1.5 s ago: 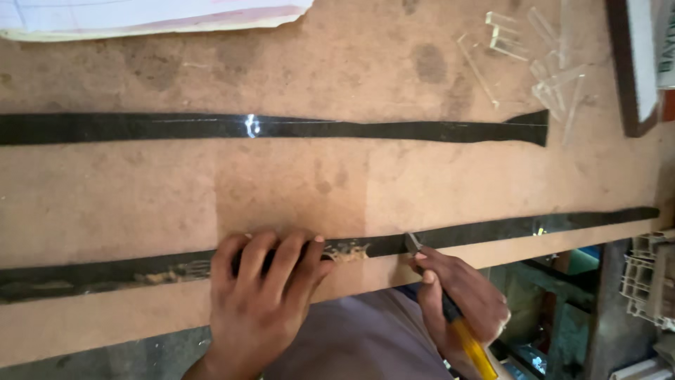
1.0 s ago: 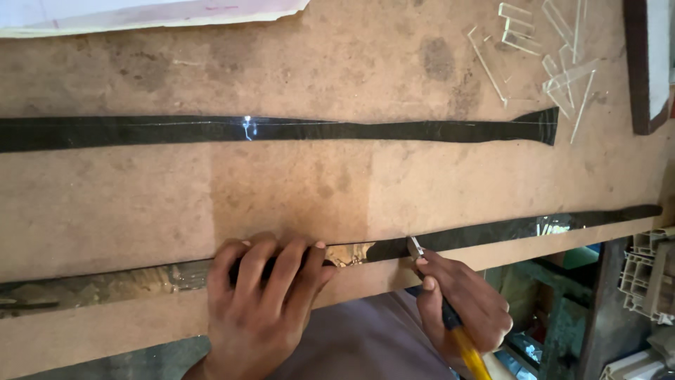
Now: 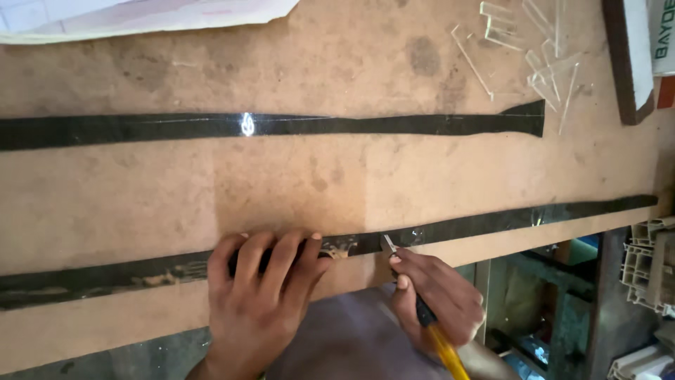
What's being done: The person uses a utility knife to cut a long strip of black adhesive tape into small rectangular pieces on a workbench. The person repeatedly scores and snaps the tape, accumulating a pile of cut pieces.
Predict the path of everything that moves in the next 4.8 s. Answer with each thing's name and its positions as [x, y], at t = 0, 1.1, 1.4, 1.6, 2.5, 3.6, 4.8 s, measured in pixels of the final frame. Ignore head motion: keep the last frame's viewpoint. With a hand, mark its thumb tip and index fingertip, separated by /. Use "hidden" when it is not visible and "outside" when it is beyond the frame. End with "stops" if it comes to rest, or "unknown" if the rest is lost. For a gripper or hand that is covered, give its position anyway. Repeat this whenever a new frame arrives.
cutter with black and yellow handle: [426, 313] [426, 334] [564, 279] [586, 251] [618, 294] [525, 289] [523, 285]
long dark strip with a narrow tip: [329, 247] [342, 248] [341, 254] [367, 245] [429, 231] [411, 242] [413, 242]
left hand: [326, 260]/[313, 239] [330, 262]/[316, 241] [335, 267]/[320, 246] [335, 268]/[320, 250] [391, 255]/[374, 230] [314, 257]/[248, 189] [327, 256]/[267, 189]
right hand: [407, 269]/[404, 258] [402, 294]/[397, 283] [549, 247]/[535, 230] [583, 233]/[559, 207] [635, 325]/[595, 262] [490, 261]/[498, 245] [496, 248]/[497, 237]

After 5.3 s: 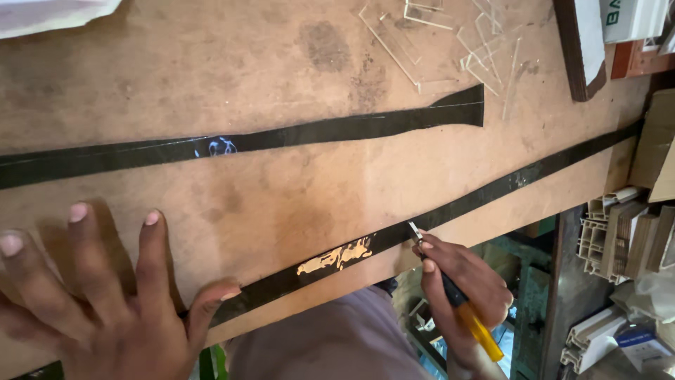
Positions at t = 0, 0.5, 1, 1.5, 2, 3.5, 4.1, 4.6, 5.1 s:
cutter with black and yellow handle: [456, 293] [458, 297] [457, 313] [438, 307] [427, 339] [362, 371] outside [317, 378] [283, 379]
long dark strip with a narrow tip: [335, 258] [338, 261] [333, 262] [324, 271] [322, 275] [299, 282] [299, 283] [227, 349] [195, 354]
left hand: [232, 289]/[150, 218] [236, 288]/[157, 216] [232, 290]/[155, 211] [238, 296]/[162, 217] [231, 295]/[151, 211] [225, 291]/[153, 222] [221, 289]/[153, 220] outside outside
right hand: [428, 256]/[425, 244] [430, 258]/[426, 247] [427, 269]/[426, 261] [409, 265]/[408, 255] [396, 298]/[393, 287] [331, 325]/[321, 319] [297, 335]/[285, 333] [286, 329]/[279, 325] [257, 327]/[244, 323]

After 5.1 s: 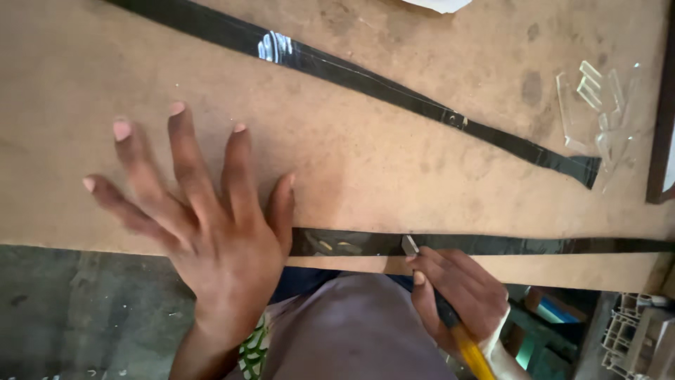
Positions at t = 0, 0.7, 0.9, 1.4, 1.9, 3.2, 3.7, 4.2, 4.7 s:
cutter with black and yellow handle: [447, 311] [430, 322] [427, 334] [421, 331] [409, 331] [321, 314] [294, 316] [378, 367] [505, 348]
long dark strip with a narrow tip: [454, 244] [448, 265] [444, 265] [438, 260] [436, 249] [424, 272] [424, 272] [451, 273] [455, 231]
left hand: [283, 172]/[232, 138] [283, 169]/[226, 127] [282, 176]/[229, 140] [288, 177]/[231, 139] [285, 174]/[232, 132] [219, 244]/[147, 178] [205, 242]/[135, 180] [267, 273]/[253, 236] [436, 258]/[436, 234]
right hand: [424, 268]/[421, 259] [406, 275]/[402, 265] [399, 287]/[394, 277] [384, 278]/[387, 268] [373, 285]/[369, 273] [294, 269]/[282, 255] [262, 277]/[248, 265] [364, 367]/[358, 348] [503, 352]/[489, 323]

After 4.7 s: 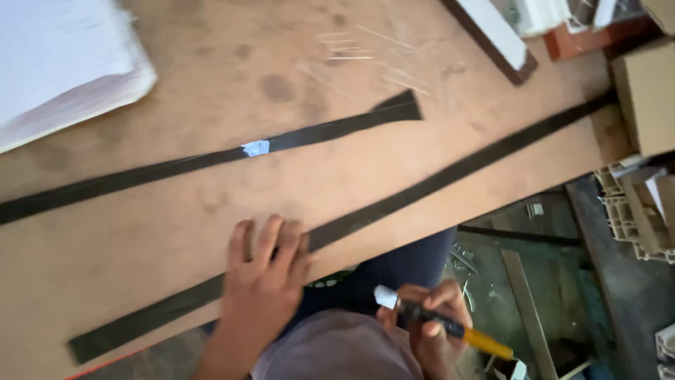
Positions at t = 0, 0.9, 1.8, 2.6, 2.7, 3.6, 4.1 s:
cutter with black and yellow handle: [443, 323] [471, 261] [431, 222] [424, 230] [422, 232] [407, 215] [406, 219]
long dark strip with a narrow tip: [353, 222] [367, 187] stops
left hand: [312, 256]/[302, 234] [449, 273]/[452, 218] [403, 224]/[404, 216] [412, 253]/[423, 226] [418, 250]/[431, 218] [383, 212]/[378, 185] [376, 212]/[374, 215]
right hand: [432, 328]/[427, 301] [473, 270]/[448, 233] [437, 213]/[391, 204] [437, 207]/[396, 211] [431, 206]/[395, 211] [396, 214]/[394, 197] [395, 221]/[385, 210]

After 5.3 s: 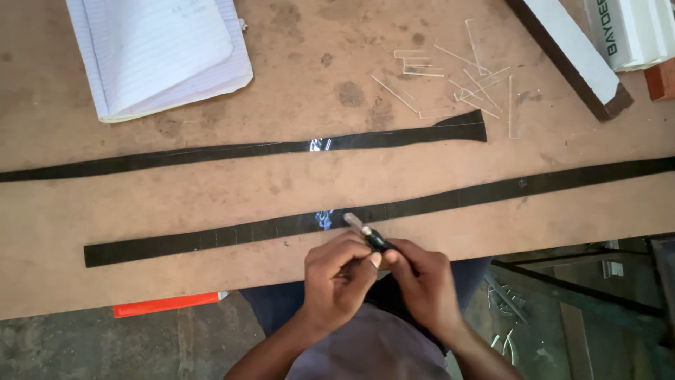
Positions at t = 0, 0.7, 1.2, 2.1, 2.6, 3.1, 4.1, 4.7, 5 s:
cutter with black and yellow handle: [390, 250] [397, 255] [381, 265] [520, 292] [523, 294] [508, 315] [567, 288] [516, 293] [498, 285]
long dark strip with a narrow tip: [388, 211] [388, 211] [388, 211] [363, 228] [304, 228] [280, 277] [277, 237] [277, 247] [283, 234]
left hand: [377, 254]/[371, 259] [385, 256]/[384, 227] [385, 238]/[391, 236] [295, 289]/[314, 236] [384, 276]/[360, 220] [325, 287]/[317, 273] [305, 245]/[293, 233] [294, 241]/[296, 225] [303, 236]/[300, 224]
right hand: [387, 253]/[383, 243] [415, 244]/[387, 263] [376, 265]/[381, 243] [523, 297]/[516, 275] [525, 305]/[513, 282] [493, 307]/[506, 301] [576, 297]/[570, 273] [508, 291]/[521, 290] [502, 298]/[513, 275]

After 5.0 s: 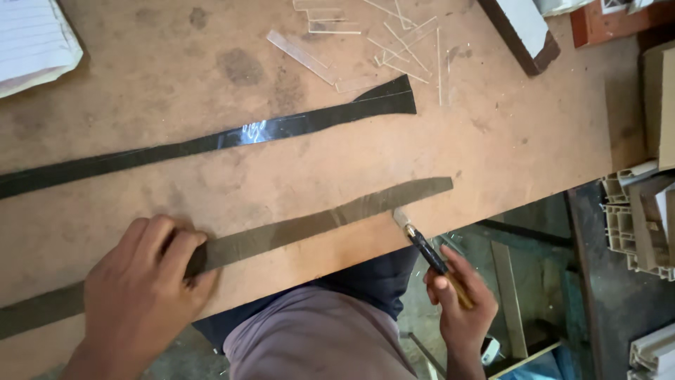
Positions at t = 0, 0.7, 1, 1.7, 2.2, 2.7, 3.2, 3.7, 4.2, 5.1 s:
cutter with black and yellow handle: [435, 261] [413, 256] [410, 241] [399, 249] [387, 250] [380, 254] [359, 252] [367, 246] [346, 258] [357, 243]
long dark strip with a narrow tip: [179, 263] [181, 257] [176, 260] [153, 253] [155, 253] [133, 267] [130, 265] [118, 269] [107, 272] [70, 287]
longer dark rectangular piece: hidden hidden hidden hidden hidden [411, 182] [419, 204] stops
small dark rectangular piece: hidden hidden hidden hidden hidden hidden hidden [383, 172] [383, 192] [383, 192]
left hand: [210, 256]/[200, 246] [241, 265]/[214, 233] [238, 266]/[208, 235] [234, 256]/[200, 226] [236, 256]/[205, 222] [239, 256]/[208, 223] [260, 242]/[227, 209] [266, 240]/[234, 206] [266, 242]/[242, 204] [257, 246]/[248, 187]
right hand: [439, 274]/[448, 248] [420, 264]/[401, 262] [419, 253]/[395, 253] [407, 257]/[386, 263] [393, 263]/[374, 264] [388, 266]/[366, 267] [368, 260]/[350, 264] [370, 266]/[353, 260] [351, 275]/[341, 288] [351, 275]/[339, 266]

